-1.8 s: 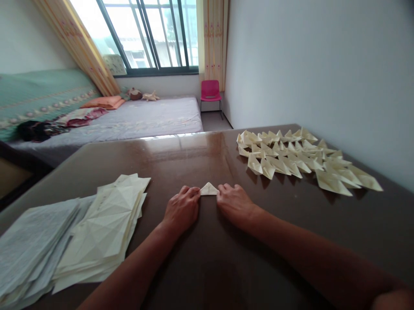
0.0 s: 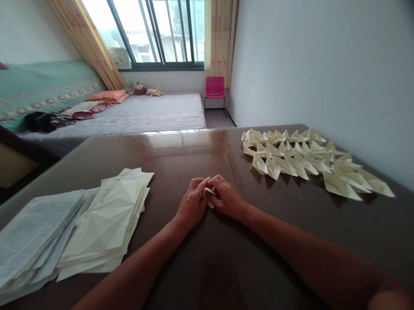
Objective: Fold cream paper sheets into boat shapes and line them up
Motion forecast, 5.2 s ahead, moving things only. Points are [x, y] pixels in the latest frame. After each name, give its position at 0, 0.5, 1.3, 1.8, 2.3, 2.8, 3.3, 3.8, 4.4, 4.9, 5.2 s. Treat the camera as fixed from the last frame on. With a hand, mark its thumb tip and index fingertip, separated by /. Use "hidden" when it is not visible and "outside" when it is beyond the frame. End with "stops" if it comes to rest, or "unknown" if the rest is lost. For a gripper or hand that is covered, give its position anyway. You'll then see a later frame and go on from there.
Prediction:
cream paper boat: [209, 195] [209, 197] [208, 198] [211, 189] [209, 197] [210, 198] [212, 196] [211, 195] [208, 178] stops
left hand: [207, 193]/[212, 180] [205, 194]/[206, 194] [207, 200]/[207, 185] [210, 192]/[207, 187] [208, 190]/[207, 196] [208, 190]/[209, 189] [206, 189]/[207, 190] [205, 189]/[205, 190] [195, 178]/[194, 180] [206, 187]/[195, 187] [202, 183]/[191, 187]
right hand: [212, 195]/[206, 189] [216, 195]/[210, 193] [209, 203]/[208, 187] [211, 197]/[215, 200] [210, 193]/[213, 198] [211, 191]/[211, 192] [211, 188]/[213, 191] [212, 186]/[215, 190] [222, 170]/[225, 172] [219, 176]/[221, 177] [219, 175]/[221, 176]

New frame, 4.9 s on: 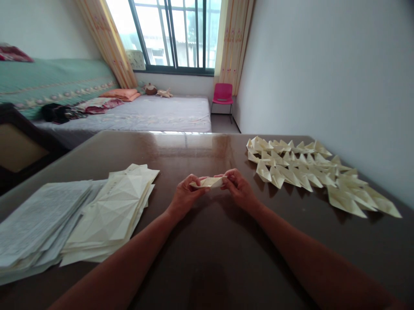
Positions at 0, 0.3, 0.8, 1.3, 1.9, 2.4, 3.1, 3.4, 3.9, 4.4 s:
cream paper boat: [211, 182] [211, 182] [212, 187] [210, 186] [213, 186] [213, 177] [335, 201] [331, 197] [330, 200] [330, 200]
creased cream paper sheet: [112, 208] [112, 208] [112, 208] [112, 208] [112, 208] [112, 208] [112, 208] [112, 208] [111, 208] [124, 195]
left hand: [210, 188]/[199, 187] [207, 185]/[196, 187] [209, 189]/[204, 185] [203, 191]/[203, 183] [203, 190]/[205, 188] [199, 185]/[200, 176] [199, 186]/[201, 182] [200, 188]/[202, 186] [157, 196]/[155, 179] [136, 200]/[130, 191]
right hand: [224, 179]/[226, 180] [224, 178]/[226, 179] [218, 188]/[218, 190] [220, 193]/[220, 182] [224, 186]/[220, 185] [229, 179]/[228, 179] [344, 212]/[344, 214] [340, 205]/[347, 199] [297, 232]/[292, 225] [298, 236]/[292, 229]

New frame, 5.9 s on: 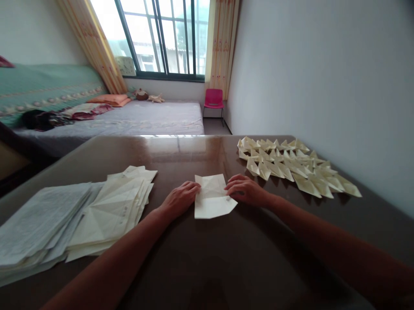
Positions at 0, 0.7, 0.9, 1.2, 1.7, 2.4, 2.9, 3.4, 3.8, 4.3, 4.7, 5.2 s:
creased cream paper sheet: [213, 196] [207, 182] [207, 182] [209, 181] [206, 181] stops
left hand: [197, 193]/[200, 194] [195, 188]/[196, 179] [196, 193]/[197, 188] [207, 201]/[209, 192] [205, 200]/[204, 192] [201, 195]/[201, 196] [196, 192]/[201, 191] [200, 194]/[205, 193] [201, 195]/[200, 195] [199, 194]/[203, 193] [199, 195]/[203, 194] [205, 199]/[206, 194]
right hand: [232, 197]/[227, 195] [217, 183]/[218, 172] [217, 184]/[218, 167] [217, 184]/[217, 167] [212, 210]/[207, 186] [220, 186]/[220, 190] [223, 189]/[220, 187] [219, 196]/[214, 192] [219, 184]/[224, 190] [217, 187]/[212, 184] stops

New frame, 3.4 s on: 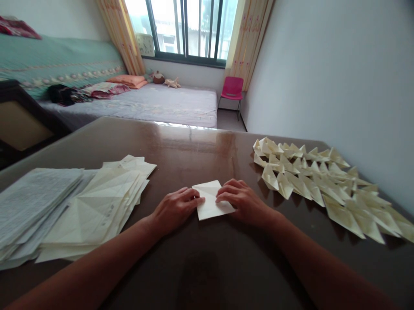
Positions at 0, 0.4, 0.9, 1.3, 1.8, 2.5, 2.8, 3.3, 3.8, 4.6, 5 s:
creased cream paper sheet: [211, 200] [211, 194] [209, 194] [209, 194] [210, 194] [210, 194] [209, 190] [208, 194] [211, 193] [210, 199] [211, 196]
left hand: [199, 204]/[206, 202] [201, 205]/[200, 203] [198, 202]/[204, 201] [199, 203]/[204, 202] [204, 211]/[208, 203] [205, 211]/[207, 207] [205, 213]/[209, 203] [203, 212]/[200, 204] [201, 207]/[199, 188] [197, 204]/[205, 200] [199, 203]/[204, 198]
right hand: [222, 210]/[217, 204] [225, 194]/[230, 202] [222, 196]/[217, 191] [221, 195]/[216, 192] [221, 196]/[216, 191] [222, 195]/[217, 190] [209, 220]/[204, 197] [210, 229]/[215, 196] [216, 203]/[221, 174] [219, 206]/[214, 192] [220, 202]/[220, 202]

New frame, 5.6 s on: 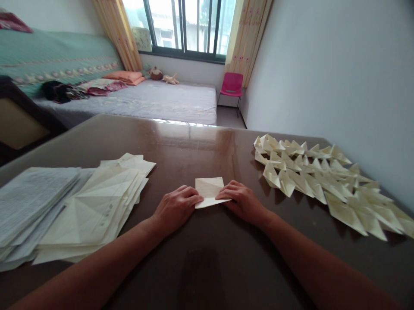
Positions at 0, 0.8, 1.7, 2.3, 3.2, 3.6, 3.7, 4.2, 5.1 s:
left hand: [198, 201]/[204, 201] [203, 204]/[202, 202] [201, 204]/[205, 201] [197, 213]/[206, 211] [203, 213]/[210, 208] [205, 214]/[212, 208] [204, 214]/[212, 208] [201, 204]/[206, 193] [190, 203]/[202, 200]
right hand: [221, 201]/[216, 202] [222, 197]/[219, 198] [215, 221]/[213, 195] [218, 202]/[225, 208] [217, 197]/[224, 199] [219, 209]/[215, 204] [226, 217]/[220, 212] [226, 206]/[221, 203] [225, 195]/[213, 193]

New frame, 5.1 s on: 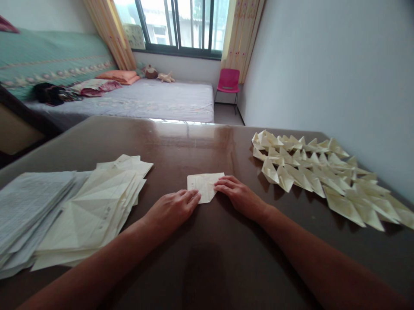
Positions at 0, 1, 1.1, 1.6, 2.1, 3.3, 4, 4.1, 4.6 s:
creased cream paper sheet: [204, 187] [202, 187] [202, 188] [201, 188] [201, 195] [204, 196] [206, 192] stops
left hand: [189, 203]/[201, 199] [184, 204]/[190, 202] [184, 205]/[190, 203] [187, 199]/[193, 191] [194, 193]/[199, 176] [205, 222]/[208, 219] [202, 201]/[195, 207] stops
right hand: [224, 193]/[212, 191] [221, 194]/[211, 195] [221, 194]/[211, 195] [219, 196]/[210, 195] [220, 195]/[210, 194] [221, 219]/[215, 211] [214, 202]/[219, 202] stops

